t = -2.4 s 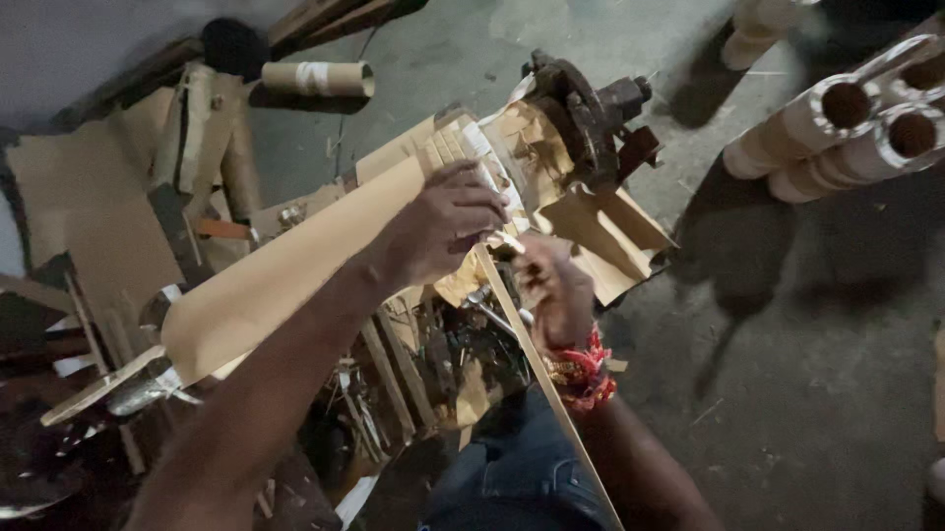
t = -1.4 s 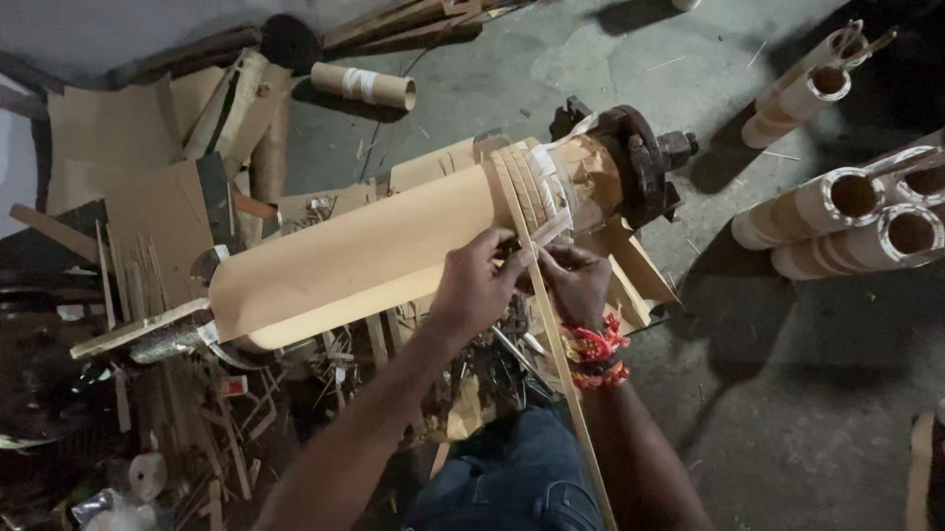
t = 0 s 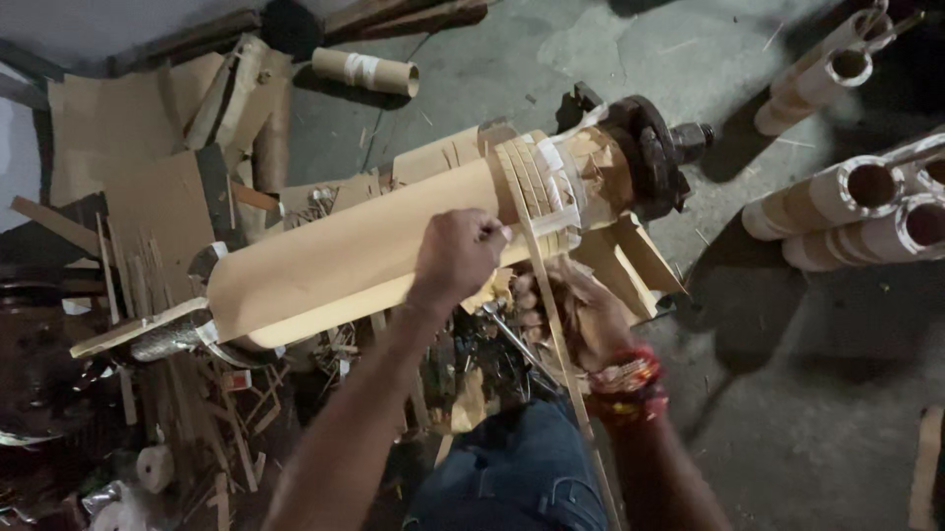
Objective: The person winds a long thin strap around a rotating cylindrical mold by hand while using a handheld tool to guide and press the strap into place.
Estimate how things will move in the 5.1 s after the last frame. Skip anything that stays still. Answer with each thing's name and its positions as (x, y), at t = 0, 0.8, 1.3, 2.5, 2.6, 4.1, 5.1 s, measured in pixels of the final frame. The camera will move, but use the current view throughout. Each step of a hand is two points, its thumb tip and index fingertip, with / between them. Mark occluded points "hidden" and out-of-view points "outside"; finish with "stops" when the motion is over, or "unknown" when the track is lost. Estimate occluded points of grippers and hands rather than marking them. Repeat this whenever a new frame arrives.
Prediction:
paper-covered cylindrical mold: (387, 242) (380, 268) (397, 280) (414, 269) (411, 271) (408, 279) (385, 272)
long thin tan strap: (561, 347) (574, 434) (594, 444) (609, 442) (605, 437) (582, 429) (581, 398)
white cloth tape: (529, 229) (527, 229) (519, 234) (498, 203) (493, 204) (474, 190) (477, 181)
left hand: (507, 230)/(503, 236) (497, 236)/(490, 244) (492, 241)/(487, 249) (486, 211)/(479, 219) (483, 208)/(478, 216) (460, 199)/(456, 208) (458, 169)/(448, 174)
right hand: (559, 267)/(532, 291) (533, 256)/(524, 286) (527, 258)/(532, 294) (524, 240)/(531, 275) (522, 245)/(532, 281) (522, 274)/(521, 306) (655, 234)/(693, 221)

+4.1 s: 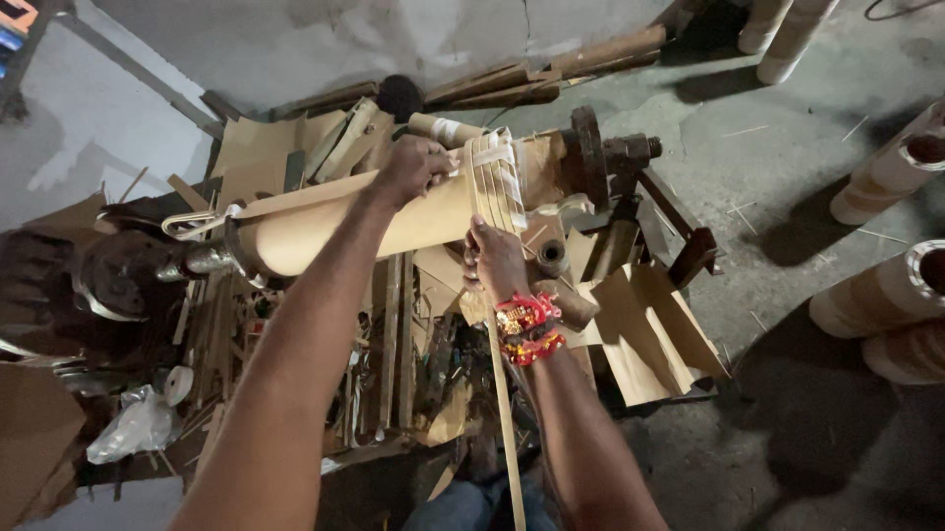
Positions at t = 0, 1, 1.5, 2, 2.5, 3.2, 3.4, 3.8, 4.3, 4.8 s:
paper-covered cylindrical mold: (396, 215) (378, 205) (380, 202) (380, 202) (380, 202) (380, 202) (380, 202) (380, 202) (396, 209) (398, 203)
long thin tan strap: (496, 347) (505, 324) (505, 324) (505, 324) (505, 324) (505, 324) (505, 324) (505, 324) (514, 347) (530, 354)
white cloth tape: (464, 158) (457, 139) (537, 191) (533, 224) (542, 207) (526, 208) (524, 208) (518, 218) (517, 207) (515, 207)
left hand: (451, 162)/(448, 171) (443, 127)/(435, 130) (455, 222)/(466, 219) (535, 217)/(559, 221) (530, 225)/(520, 231) (483, 235)/(474, 208) (487, 231)/(479, 218) (483, 219)/(483, 219) (479, 216)/(479, 210) (485, 220)/(481, 203)
right hand: (479, 216)/(478, 248) (582, 179)/(602, 157) (562, 208)/(564, 212) (517, 243)/(521, 237) (545, 225)/(526, 227) (525, 230)/(516, 226) (524, 240)/(515, 230) (531, 241)/(503, 247) (510, 245)/(501, 270) (517, 241)/(506, 267)

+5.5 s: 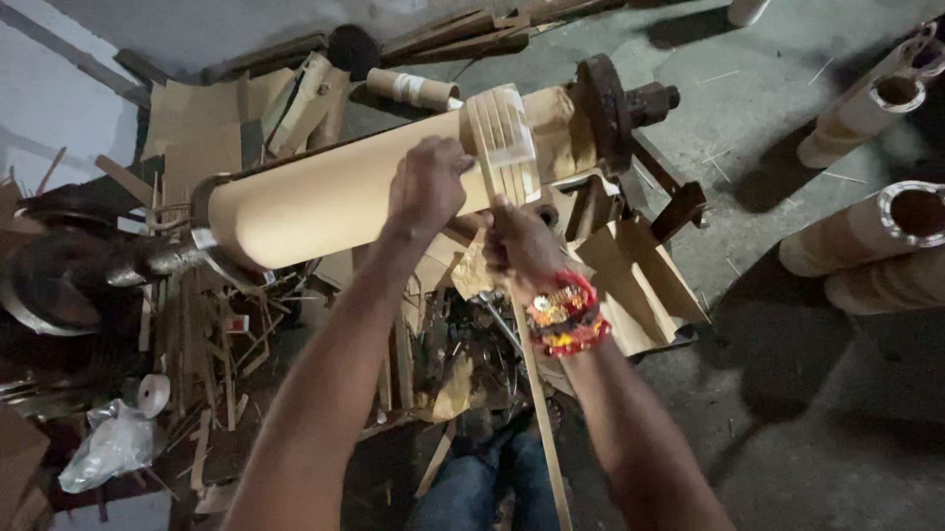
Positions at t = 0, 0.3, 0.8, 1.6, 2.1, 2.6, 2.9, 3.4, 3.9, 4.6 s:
long thin tan strap: (527, 347) (523, 335) (514, 315) (496, 305) (496, 305) (496, 305) (496, 305) (496, 305) (498, 298) (488, 264)
white cloth tape: (496, 158) (490, 124) (475, 107) (572, 147) (528, 185) (538, 192) (553, 193) (543, 217) (513, 190) (500, 179)
left hand: (466, 161)/(458, 167) (462, 119)/(460, 118) (462, 102)/(456, 108) (408, 73)/(415, 92) (498, 228)/(499, 221) (517, 219)/(517, 211) (526, 264)/(530, 257) (533, 208)/(527, 202) (449, 165)/(469, 150) (464, 185)/(461, 169)
right hand: (505, 205)/(496, 231) (511, 173)/(492, 176) (510, 219)/(501, 247) (614, 143)/(620, 129) (518, 207)/(526, 201) (536, 238)/(544, 222) (562, 183)/(549, 195) (542, 199)/(535, 207) (492, 193)/(473, 208) (466, 196)/(446, 200)

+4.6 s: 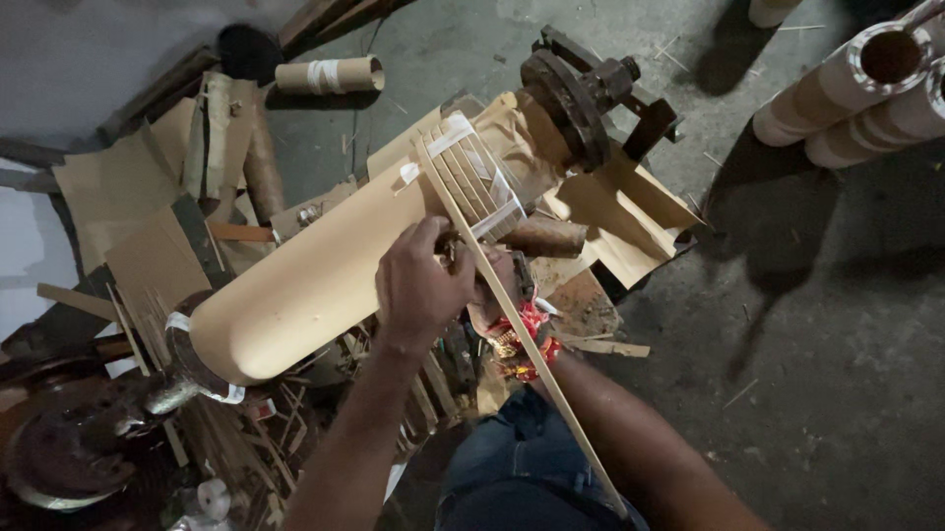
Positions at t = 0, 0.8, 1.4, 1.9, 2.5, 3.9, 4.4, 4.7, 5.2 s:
paper-covered cylindrical mold: (347, 258) (347, 258) (347, 258) (364, 258) (367, 248) (359, 249) (355, 258) stops
long thin tan strap: (529, 347) (529, 347) (529, 347) (554, 365) (577, 360) (566, 340) (558, 359) (557, 358) (551, 355)
white cloth tape: (493, 220) (499, 217) (500, 211) (508, 214) (498, 203) (442, 152) (424, 159) (420, 161) (550, 175)
left hand: (462, 247)/(451, 228) (472, 249)/(459, 244) (457, 228)/(456, 226) (466, 230)/(463, 231) (478, 226)/(457, 230) (441, 161)/(421, 171) (426, 154)/(409, 173) (420, 151)/(412, 164) (410, 145)/(404, 159)
right hand: (463, 245)/(442, 256) (468, 263)/(437, 285) (527, 248)/(484, 293) (525, 263)/(519, 294) (526, 261)/(527, 294) (493, 211)/(496, 246) (500, 251)/(505, 279) (495, 244)/(491, 270) (592, 180)/(591, 169)

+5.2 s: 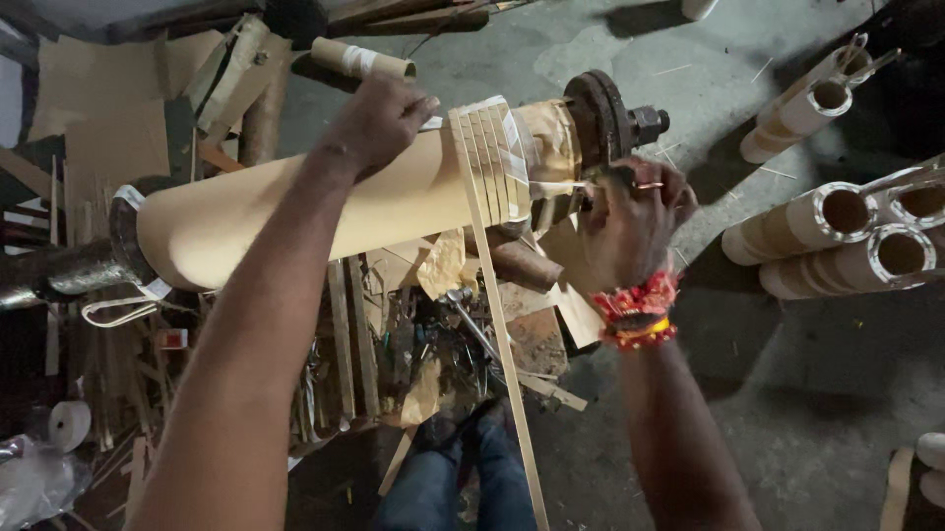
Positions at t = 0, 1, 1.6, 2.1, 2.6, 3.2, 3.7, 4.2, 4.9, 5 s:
paper-covered cylindrical mold: (332, 204) (333, 198) (342, 206) (354, 200) (347, 197) (344, 198) (342, 206) (340, 200) (349, 197) (346, 192)
long thin tan strap: (502, 342) (502, 342) (506, 370) (525, 385) (528, 388) (529, 389) (527, 388) (526, 394) (529, 384) (528, 384)
white cloth tape: (555, 186) (518, 211) (512, 214) (512, 207) (500, 200) (497, 172) (493, 164) (492, 157) (487, 119) (487, 115)
left hand: (437, 101)/(425, 115) (495, 237)/(488, 235) (461, 238)/(460, 239) (468, 217)/(468, 229) (469, 209)/(460, 215) (467, 175)/(457, 185) (463, 168)/(458, 173) (464, 160)/(453, 166) (453, 122)/(439, 127) (453, 122)/(440, 125)
right hand: (593, 199)/(597, 185) (510, 251)/(506, 238) (502, 264)/(483, 298) (505, 259)/(496, 292) (504, 251)/(500, 284) (495, 211)/(492, 252) (493, 210)/(485, 246) (492, 202)/(480, 240) (490, 201)/(478, 237) (489, 198)/(477, 232)

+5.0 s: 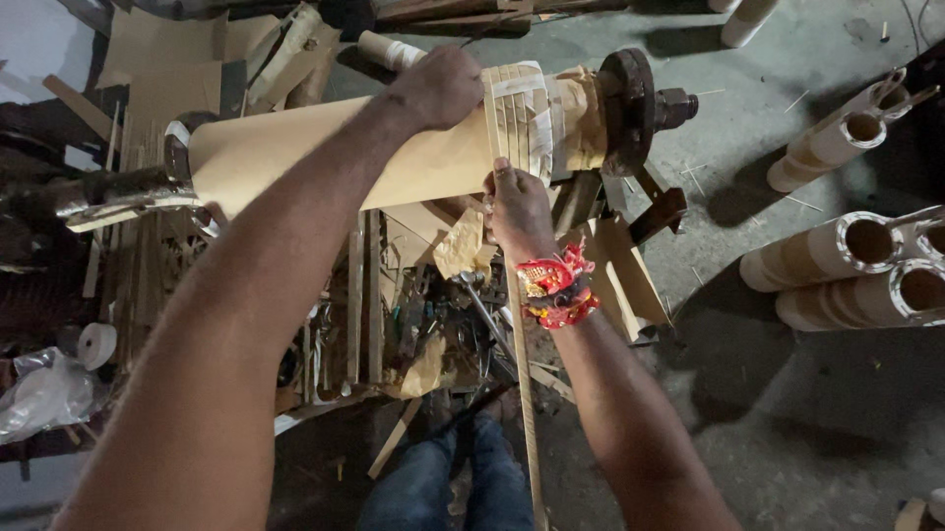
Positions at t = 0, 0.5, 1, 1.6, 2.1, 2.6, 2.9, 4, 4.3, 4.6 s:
paper-covered cylindrical mold: (369, 150) (377, 159) (376, 170) (337, 172) (379, 162) (379, 162) (379, 162) (381, 157) (390, 145) (387, 155)
long thin tan strap: (520, 339) (525, 339) (527, 350) (493, 252) (557, 288) (557, 302) (538, 313) (524, 287) (537, 303) (531, 306)
flat metal hand tool: hidden hidden hidden (315, 336) (315, 336) (384, 307) (362, 379) (475, 146) (465, 138) (469, 125)
left hand: (477, 90)/(464, 93) (469, 80)/(458, 86) (458, 134)/(434, 90) (259, 422)/(259, 420) (397, 354)/(385, 338) (404, 315)/(395, 308) (404, 377)/(402, 364) (490, 185)/(500, 183) (473, 175)/(481, 173) (491, 173)/(500, 179)
right hand: (502, 160)/(488, 193) (506, 139)/(491, 172) (512, 205)/(507, 232) (501, 280)/(519, 286) (531, 331)/(535, 324) (532, 312)/(540, 335) (529, 330)/(532, 334) (529, 302)/(507, 299) (542, 401)/(532, 423) (534, 340)/(528, 375)

